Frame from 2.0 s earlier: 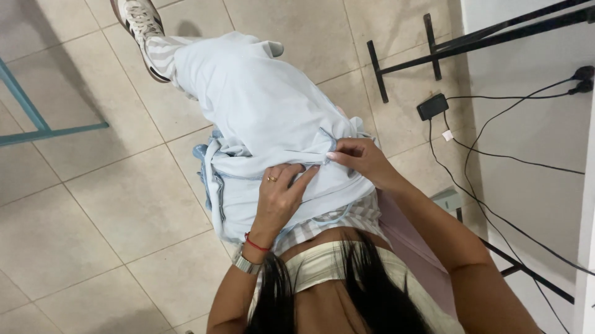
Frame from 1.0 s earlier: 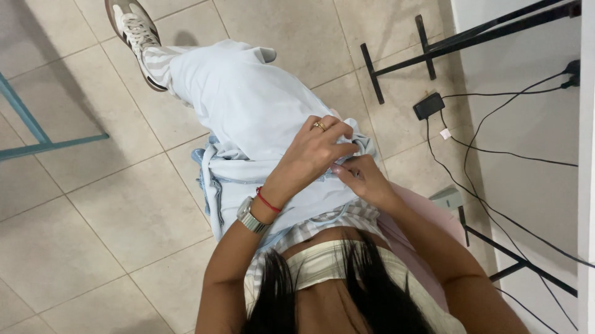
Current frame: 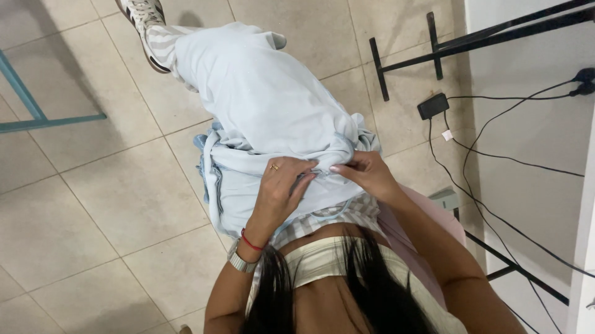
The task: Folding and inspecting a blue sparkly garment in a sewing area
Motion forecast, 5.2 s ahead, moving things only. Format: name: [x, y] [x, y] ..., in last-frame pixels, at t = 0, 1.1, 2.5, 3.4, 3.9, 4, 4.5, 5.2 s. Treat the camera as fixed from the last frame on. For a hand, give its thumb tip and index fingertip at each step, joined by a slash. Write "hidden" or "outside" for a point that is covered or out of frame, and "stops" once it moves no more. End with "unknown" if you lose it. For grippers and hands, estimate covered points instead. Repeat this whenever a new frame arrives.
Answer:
left hand: [316, 175]/[319, 163] [317, 184]/[318, 169] [316, 182]/[317, 168] [328, 163]/[318, 162] [329, 163]/[321, 163] [331, 163]/[323, 162] [330, 161]/[322, 160] [327, 158]/[319, 157]
right hand: [333, 170]/[330, 162] [333, 176]/[331, 152] [330, 185]/[325, 153] [337, 169]/[326, 149] [334, 175]/[328, 151] [330, 178]/[325, 152] [327, 183]/[324, 154] [332, 178]/[325, 157]

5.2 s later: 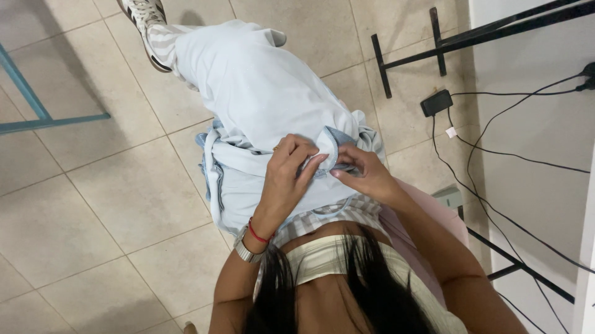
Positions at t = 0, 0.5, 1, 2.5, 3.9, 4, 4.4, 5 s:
left hand: [327, 154]/[319, 154] [317, 151]/[311, 148] [335, 160]/[338, 159] [336, 128]/[335, 129] [331, 127]/[331, 127] [331, 127]/[331, 127] [331, 127]/[331, 127] [324, 172]/[335, 164]
right hand: [332, 175]/[326, 154] [324, 179]/[325, 177] [334, 186]/[334, 178] [338, 170]/[338, 166] [336, 165]/[335, 162] [336, 165]/[335, 163] [335, 162]/[336, 155] [339, 168]/[341, 176]

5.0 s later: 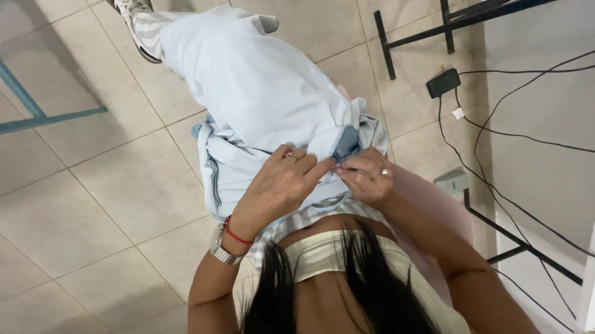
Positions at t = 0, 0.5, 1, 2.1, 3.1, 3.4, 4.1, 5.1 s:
blue sparkly garment with pale lining: [276, 118] [283, 115] [283, 114] [256, 129] [257, 137] [238, 154] [237, 168] [261, 113]
left hand: [320, 172]/[331, 163] [320, 192]/[316, 192] [322, 194]/[319, 193] [193, 170]/[197, 168] [217, 232]/[213, 217] [224, 223]/[198, 207] [114, 185]/[127, 178] [194, 85]/[196, 82]
right hand: [336, 165]/[339, 174] [335, 174]/[340, 179] [332, 176]/[339, 180] [335, 140]/[357, 160] [225, 242]/[224, 241] [198, 231]/[193, 226] [241, 9]/outside [337, 58]/[337, 48]

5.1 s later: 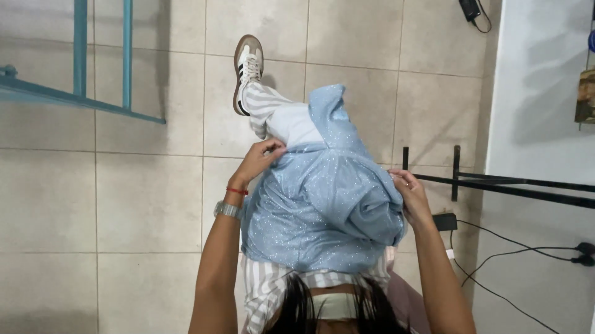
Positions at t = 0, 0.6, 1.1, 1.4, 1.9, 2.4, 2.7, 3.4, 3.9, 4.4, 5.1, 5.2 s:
blue sparkly garment with pale lining: [321, 190] [328, 195] [333, 196] [326, 214] [314, 232] [330, 229] [329, 232] [329, 252] [330, 274] [321, 286] [318, 287] [329, 331]
left hand: [286, 150]/[287, 149] [304, 165]/[296, 167] [217, 215]/[197, 222] [107, 296]/[132, 287] [240, 332]/[250, 298] [276, 311]/[277, 295] [250, 287]/[254, 282] [237, 319]/[251, 270] [62, 312]/[48, 301] outside outside [5, 185]/[15, 118]
right hand: [392, 176]/[393, 170] [428, 160]/[433, 148] [435, 163]/[444, 153] [427, 160]/[437, 153] [381, 193]/[386, 177] [287, 295]/[282, 293] [285, 284]/[276, 281] [245, 295]/[257, 272] outside/[310, 320] [300, 303]/[303, 304] outside outside

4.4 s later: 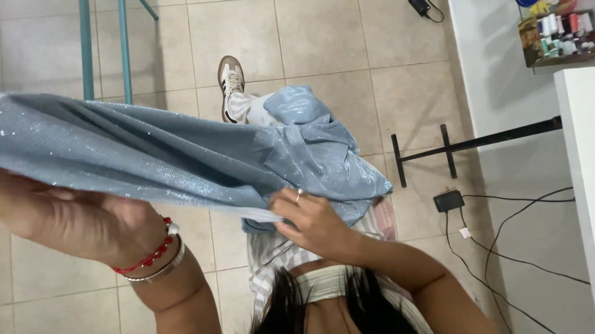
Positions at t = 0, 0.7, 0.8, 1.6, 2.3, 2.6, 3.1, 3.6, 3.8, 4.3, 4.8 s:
blue sparkly garment with pale lining: [270, 162] [273, 173] [275, 184] [316, 173] [320, 156] [321, 158] [315, 160] [309, 159] [308, 162] [321, 162] [347, 165]
left hand: outside/[8, 138] [1, 72]/[18, 61] [31, 73]/[36, 51] [300, 171]/[307, 163] [315, 158]/[317, 161] [313, 163]/[312, 165] [302, 185]/[304, 180] [305, 194]/[299, 187] [304, 195]/[297, 189] [312, 195]/[303, 184] [333, 200]/[324, 174]
right hand: [275, 218]/[276, 215] [328, 272]/[327, 275] [442, 283]/[419, 277] [381, 191]/[380, 177] [324, 164]/[323, 153] [332, 157]/[328, 161] [307, 185]/[304, 184] [303, 180]/[304, 176] [322, 167]/[324, 164] [322, 187]/[321, 178] [345, 190]/[348, 188]

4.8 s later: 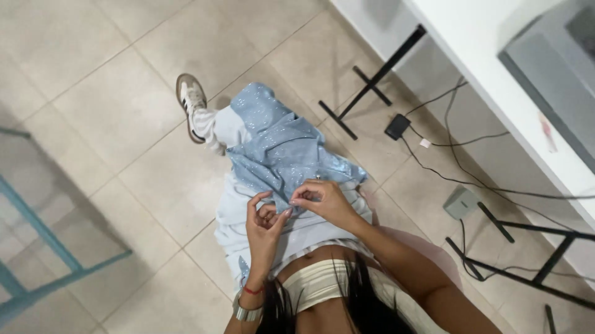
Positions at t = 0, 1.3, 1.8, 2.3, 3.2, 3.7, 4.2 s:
blue sparkly garment with pale lining: [279, 176] [275, 156] [273, 166] [275, 155] [261, 181] [267, 184] [259, 188]
left hand: [288, 212]/[267, 194] [275, 173]/[280, 168] [244, 138]/[245, 123] [256, 114]/[253, 117] [194, 176]/[204, 167] [264, 191]/[261, 178] [255, 229]/[261, 225]
right hand: [291, 201]/[291, 197] [393, 39]/[389, 39] [278, 127]/[275, 122] [276, 124]/[270, 105] [293, 157]/[288, 147] [295, 166]/[287, 161] [300, 187]/[295, 179]

